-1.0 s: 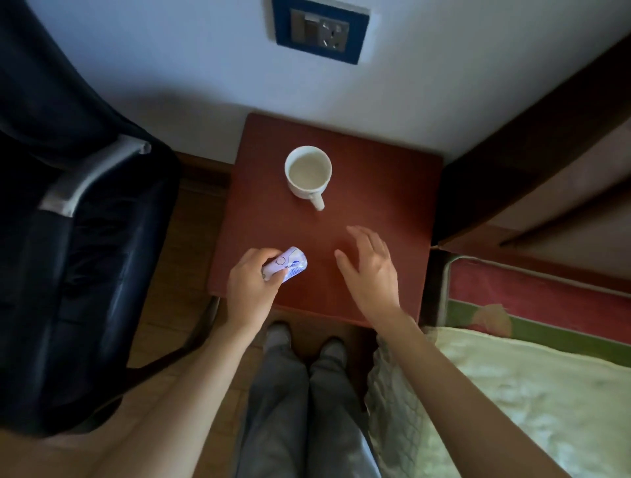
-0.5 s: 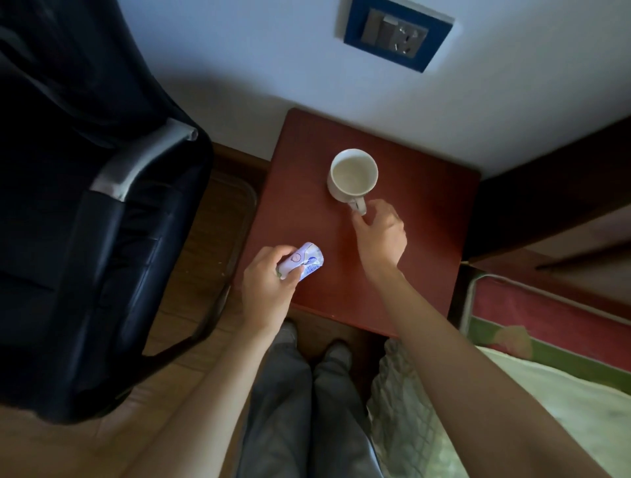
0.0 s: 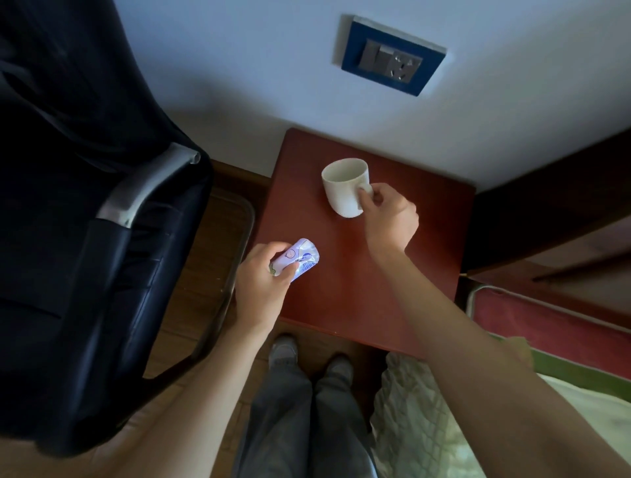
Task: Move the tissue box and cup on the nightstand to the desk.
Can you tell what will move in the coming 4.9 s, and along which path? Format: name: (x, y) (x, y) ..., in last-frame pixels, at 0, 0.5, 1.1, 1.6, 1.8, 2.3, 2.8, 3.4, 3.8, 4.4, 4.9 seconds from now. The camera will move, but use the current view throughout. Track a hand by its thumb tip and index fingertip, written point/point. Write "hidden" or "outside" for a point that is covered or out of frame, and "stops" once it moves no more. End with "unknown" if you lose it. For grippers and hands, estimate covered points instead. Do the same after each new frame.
purple and white tissue pack: (296, 258) (251, 264) hidden hidden hidden hidden hidden hidden hidden hidden hidden
white ceramic mug: (346, 186) (396, 221) hidden hidden hidden hidden hidden hidden hidden hidden hidden
left hand: (293, 262)/(291, 249) (248, 271)/(240, 243) unknown
right hand: (364, 189)/(366, 195) (428, 218)/(430, 209) unknown

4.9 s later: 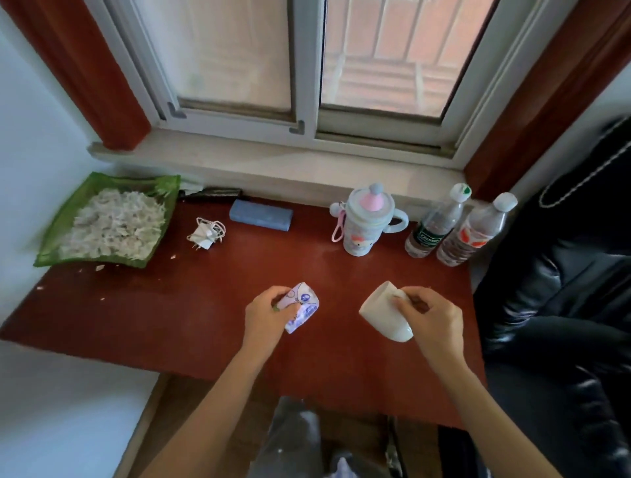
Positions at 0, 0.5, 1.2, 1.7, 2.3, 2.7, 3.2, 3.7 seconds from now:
purple and white tissue pack: (299, 306) (300, 244) (319, 231) stops
white ceramic mug: (388, 312) (369, 285) (375, 276) (393, 284) (437, 305) (438, 281) (453, 306) (452, 297)
left hand: (295, 306)/(294, 295) (301, 246)/(301, 239) (315, 236)/(315, 219) (323, 311)/(322, 287) (333, 344)/(336, 312) (333, 344)/(337, 311) (333, 345)/(337, 312) (327, 352)/(330, 320)
right hand: (398, 300)/(398, 291) (383, 278)/(385, 272) (388, 272)/(389, 267) (408, 278)/(410, 273) (456, 295)/(456, 294) (455, 282)/(457, 284) (445, 331)/(449, 335) (449, 319)/(453, 325)

